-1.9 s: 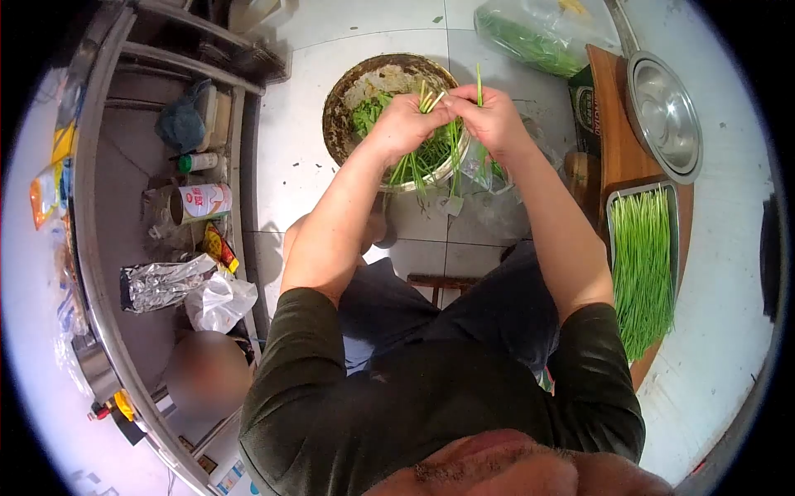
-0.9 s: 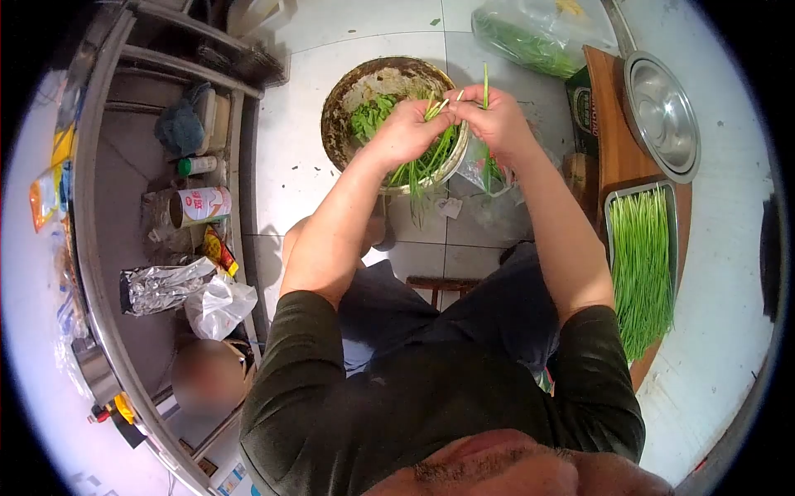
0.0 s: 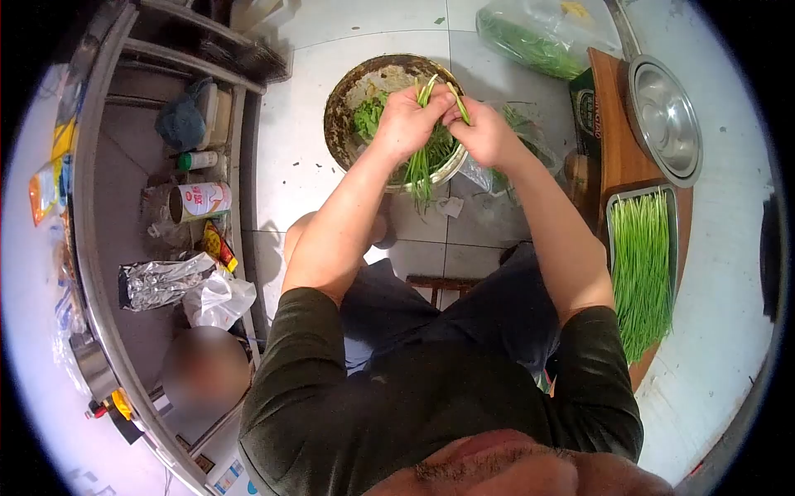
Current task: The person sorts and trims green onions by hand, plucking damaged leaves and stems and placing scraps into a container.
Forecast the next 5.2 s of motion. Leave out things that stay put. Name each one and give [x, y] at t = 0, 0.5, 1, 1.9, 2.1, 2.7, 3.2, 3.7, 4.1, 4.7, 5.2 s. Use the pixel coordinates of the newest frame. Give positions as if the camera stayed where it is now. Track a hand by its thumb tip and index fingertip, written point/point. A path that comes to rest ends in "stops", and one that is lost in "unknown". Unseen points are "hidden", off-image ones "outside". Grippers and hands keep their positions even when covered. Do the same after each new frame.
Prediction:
small bunch of green onions: [420, 139] [418, 139] [420, 140] [413, 143] [412, 143] [414, 165] [413, 175] [412, 174] [426, 175] [404, 119] [436, 104]
left hand: [450, 96]/[455, 100] [439, 92]/[440, 97] [444, 98]/[441, 102] [438, 95]/[439, 102] [437, 95]/[440, 103] [426, 96]/[426, 102] [422, 84]/[424, 87] [408, 81]/[409, 87] [439, 89]/[447, 97] [359, 49]/[376, 63] [398, 51]/[419, 55]
right hand: [453, 125]/[447, 121] [459, 106]/[458, 102] [452, 109]/[453, 105] [450, 108]/[447, 110] [453, 107]/[449, 109] [451, 109]/[447, 112] [453, 105]/[449, 109] [456, 104]/[452, 106] [445, 106]/[443, 106] [483, 142]/[487, 123] [430, 118]/[436, 123]

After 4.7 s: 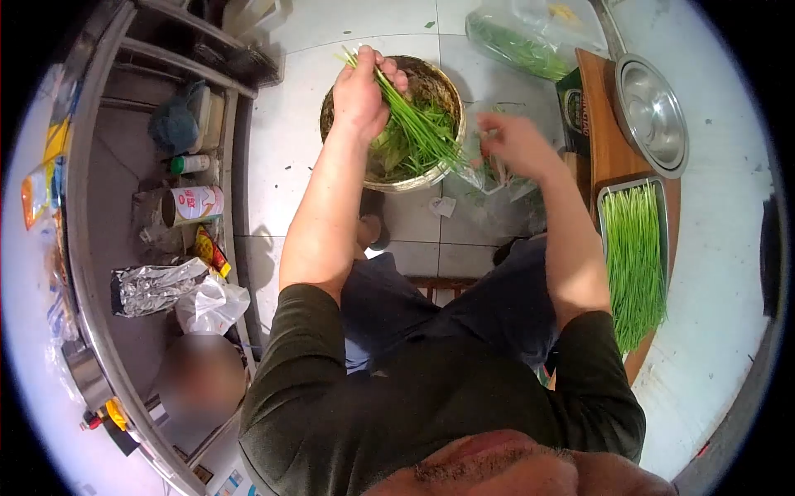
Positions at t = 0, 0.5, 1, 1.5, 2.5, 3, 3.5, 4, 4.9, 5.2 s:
small bunch of green onions: [407, 114] [439, 99] [698, 224] [650, 312] hidden hidden hidden hidden hidden hidden
thick bunch of green onions: hidden hidden hidden hidden hidden hidden [515, 141] [517, 138] [556, 139] [530, 109]
clear plastic bag with red-banded greens: [497, 177] [497, 177] [497, 177] [497, 177] [500, 150] [499, 134] [501, 144] [500, 137] [506, 187] [506, 187]
left hand: [365, 46]/[381, 60] [404, 48]/[423, 52] [438, 81]/[445, 87] [451, 95]/[455, 92] [395, 98]/[397, 102] [398, 88]/[403, 88] [406, 86]/[410, 88] [415, 94]/[416, 93] [430, 103]/[430, 100] [497, 145]/[472, 94]
right hand: [482, 137]/[485, 120] [434, 113]/[438, 118] [694, 230]/[696, 233] [682, 306]/[679, 310] [493, 162]/[505, 169] [517, 96]/[505, 94] [493, 135]/[493, 133] [488, 131]/[491, 125] [556, 115]/[555, 118] [527, 54]/[523, 53]

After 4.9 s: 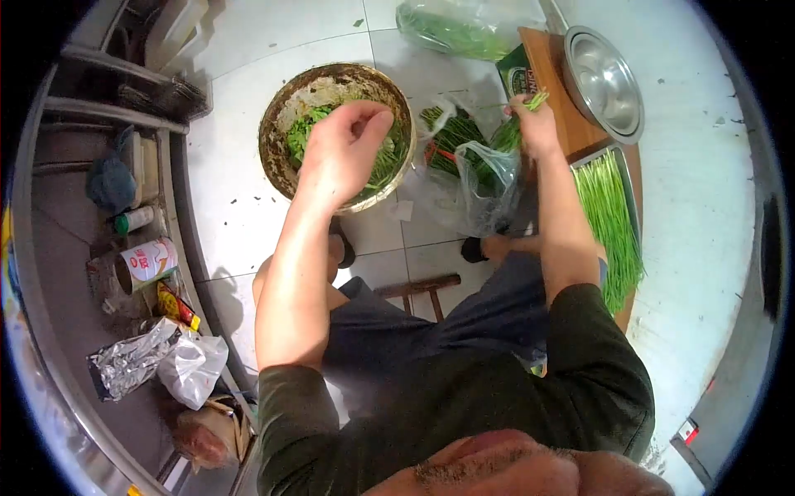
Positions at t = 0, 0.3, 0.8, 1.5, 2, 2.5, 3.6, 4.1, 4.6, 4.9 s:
thick bunch of green onions: [513, 126] [501, 112] [419, 145] [442, 188] [452, 146] [466, 141] [448, 163] [498, 130] [448, 163] [446, 156]
left hand: [385, 119]/[383, 114] [468, 157]/[430, 100] [437, 141]/[442, 140] [402, 121]/[399, 113] [352, 108]/[360, 100] [369, 106]/[378, 100] [386, 97]/[388, 111] [356, 94]/[359, 101] [402, 119]/[403, 111] [397, 114]/[399, 105]
right hand: [511, 102]/[511, 106] [499, 53]/[492, 50] [413, 97]/[401, 82] [407, 143]/[399, 135] [447, 109]/[441, 101] [429, 121]/[433, 119] [416, 130]/[411, 133] [471, 96]/[473, 94] [414, 133]/[411, 129] [414, 127]/[416, 125]

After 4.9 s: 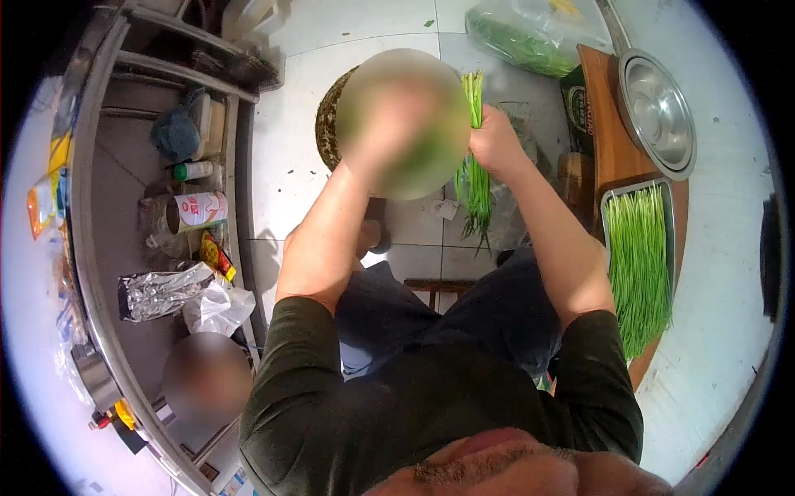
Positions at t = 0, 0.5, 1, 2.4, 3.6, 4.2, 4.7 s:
thick bunch of green onions: [476, 155] [483, 151] [507, 143] [474, 152] [478, 154] [472, 157] [474, 162]
left hand: [430, 109]/[436, 102] [412, 108]/[412, 96] [419, 105]/[425, 95] [438, 106]/[437, 115] [406, 94]/[409, 94] [439, 115]/[440, 122] [424, 107]/[430, 99]
right hand: [449, 124]/[452, 123] [453, 122]/[464, 122] [480, 100]/[487, 108] [445, 126]/[453, 126] [454, 127]/[451, 134] [448, 125]/[443, 130] [448, 131]/[445, 136]

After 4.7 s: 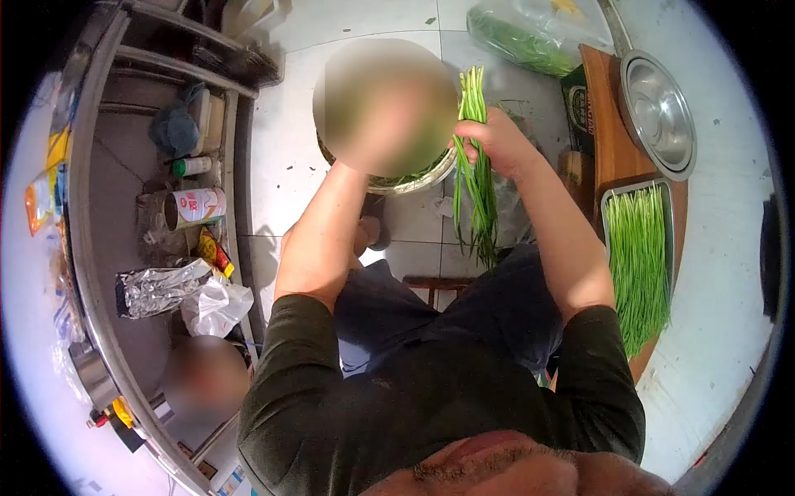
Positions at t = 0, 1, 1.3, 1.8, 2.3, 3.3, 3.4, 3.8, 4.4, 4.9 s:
left hand: [428, 103]/[433, 95] [428, 110]/[437, 104] [417, 89]/[427, 90] [438, 103]/[440, 109] [407, 89]/[410, 90] [422, 103]/[428, 100] [407, 95]/[416, 89] [422, 105]/[429, 96] [428, 98]/[434, 98] [429, 90]/[430, 102]
right hand: [452, 128]/[448, 132] [449, 126]/[445, 129] [446, 128]/[444, 128] [450, 116]/[446, 116] [449, 125]/[449, 121] [446, 114]/[456, 128] [449, 122]/[448, 121] [454, 115]/[450, 126] stops

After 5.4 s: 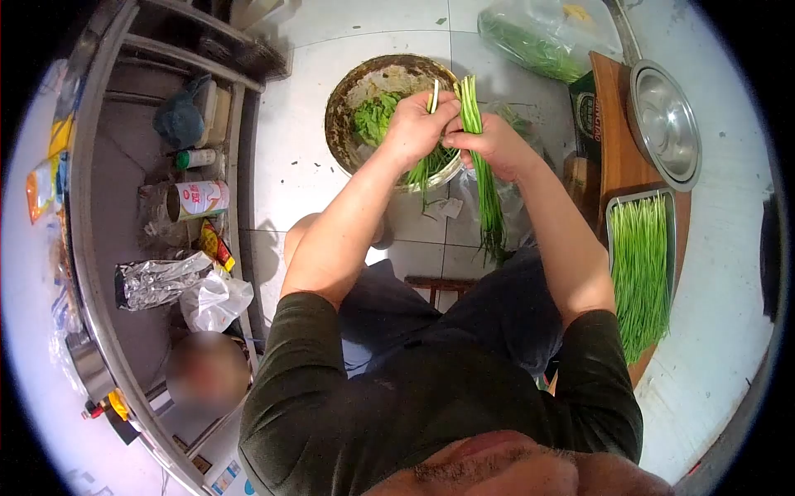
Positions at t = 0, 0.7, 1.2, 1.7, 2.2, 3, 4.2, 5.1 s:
thick bunch of green onions: [479, 161] [528, 128] [488, 151] [495, 152] [484, 153] [495, 162] [485, 156] [481, 161]
left hand: [456, 102]/[458, 105] [426, 82]/[429, 89] [453, 100]/[452, 107] [404, 81]/[406, 87] [453, 105]/[452, 109] [416, 81]/[412, 87] [452, 101]/[451, 106] [446, 94]/[443, 106]
right hand: [449, 138]/[447, 139] [502, 87]/[508, 90] [461, 119]/[462, 114] [467, 123]/[469, 119] [457, 124]/[456, 122] [465, 123]/[460, 127] [459, 119]/[458, 119] [460, 126]/[449, 127]

